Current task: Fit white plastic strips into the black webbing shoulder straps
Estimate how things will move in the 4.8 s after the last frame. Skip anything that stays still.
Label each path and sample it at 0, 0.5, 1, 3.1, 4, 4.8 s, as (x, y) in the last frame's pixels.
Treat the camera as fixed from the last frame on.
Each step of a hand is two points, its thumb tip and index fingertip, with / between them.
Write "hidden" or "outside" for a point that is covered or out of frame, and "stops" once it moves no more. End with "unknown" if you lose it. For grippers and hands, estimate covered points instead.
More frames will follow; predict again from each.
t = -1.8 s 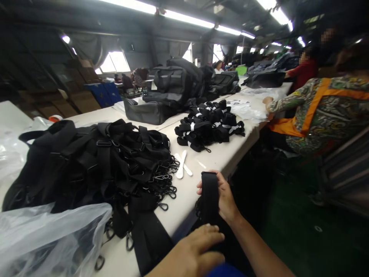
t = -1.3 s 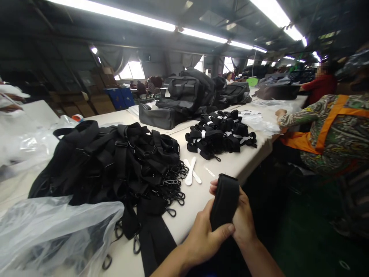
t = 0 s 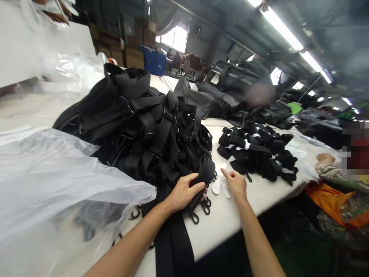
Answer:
black webbing shoulder strap: (200, 183) (202, 183) (200, 184) (251, 220) (228, 206) (226, 203)
white plastic strip: hidden (225, 181) (226, 182) hidden (246, 201) (238, 211)
left hand: (207, 184)/(207, 184) (209, 184)/(206, 186) (208, 183)/(206, 183) (257, 231)/(246, 230) (241, 205)/(229, 197) (238, 203)/(231, 206)
right hand: (221, 168)/(227, 177) (224, 164)/(223, 168) (233, 163)/(224, 165) unknown

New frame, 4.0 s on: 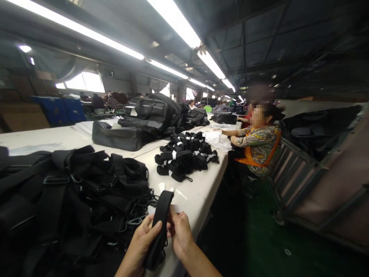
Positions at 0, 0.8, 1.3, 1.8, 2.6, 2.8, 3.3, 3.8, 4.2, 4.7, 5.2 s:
black webbing shoulder strap: (160, 227) (153, 227) (156, 231) (159, 238) (158, 248) (157, 247) (157, 244) (153, 251) (160, 245) (160, 233) (176, 211)
white plastic strip: (173, 209) (167, 224) (167, 230) (165, 222) (161, 226) (159, 225) (158, 221) (160, 225) (160, 220) (159, 222) (165, 201)
left hand: (166, 218)/(164, 215) (161, 219)/(160, 225) (161, 226)/(162, 223) (169, 236)/(168, 217) (154, 218)/(157, 228) (151, 220)/(156, 228) (154, 224)/(158, 231) (157, 221)/(158, 225) (157, 221)/(160, 224) (151, 215)/(151, 223) (150, 214)/(150, 219)
right hand: (171, 204)/(168, 212) (167, 229)/(168, 216) (170, 231)/(168, 233) (165, 220)/(166, 221) (159, 220)/(163, 223) (157, 220)/(162, 225) (160, 218)/(162, 222) (161, 219)/(161, 225) (161, 221)/(165, 230) (164, 218)/(169, 233) (172, 194)/(172, 194)

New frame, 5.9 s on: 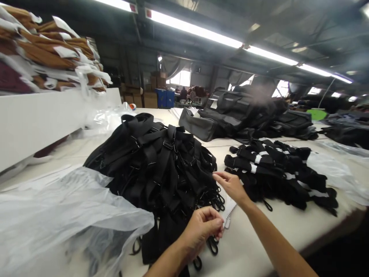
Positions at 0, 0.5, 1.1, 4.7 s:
black webbing shoulder strap: hidden (231, 157) (217, 254) outside
left hand: (224, 220)/(221, 223) (215, 210)/(215, 212) (211, 202)/(214, 197) outside
right hand: (216, 176)/(215, 173) (235, 157)/(230, 161) outside unknown

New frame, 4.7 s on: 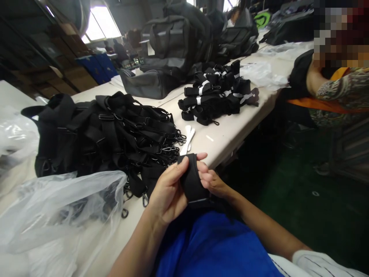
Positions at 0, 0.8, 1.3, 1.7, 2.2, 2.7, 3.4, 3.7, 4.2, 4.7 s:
black webbing shoulder strap: (192, 178) (188, 166) (190, 165) (191, 172) (212, 180) (206, 171) (215, 165) (234, 172) (209, 153) (157, 145)
left hand: (188, 158)/(201, 155) (189, 153)/(191, 141) (196, 164)/(204, 154) (189, 165)/(205, 162) (205, 206)/(217, 208) (218, 177)/(204, 151) (215, 175)/(213, 175) (229, 186)/(228, 185) (201, 163)/(205, 163) (159, 147)/(162, 146)

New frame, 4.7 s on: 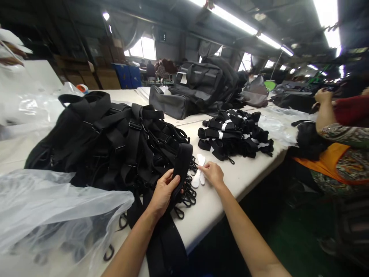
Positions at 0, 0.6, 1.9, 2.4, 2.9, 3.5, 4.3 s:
black webbing shoulder strap: (179, 171) (178, 172) (205, 191) (212, 200) (205, 190) (199, 189) (210, 204)
white plastic strip: (198, 172) (205, 171) (197, 181) (197, 182) (204, 189) (213, 199) (204, 199)
left hand: (182, 175)/(182, 173) (180, 177)/(182, 172) (206, 195)/(204, 191) (210, 206)/(209, 200) (204, 196)/(204, 191) (202, 191)/(199, 189) (201, 201)/(204, 201)
right hand: (199, 167)/(205, 171) (205, 165)/(208, 173) (210, 170)/(199, 172) (215, 165)/(209, 168) unknown

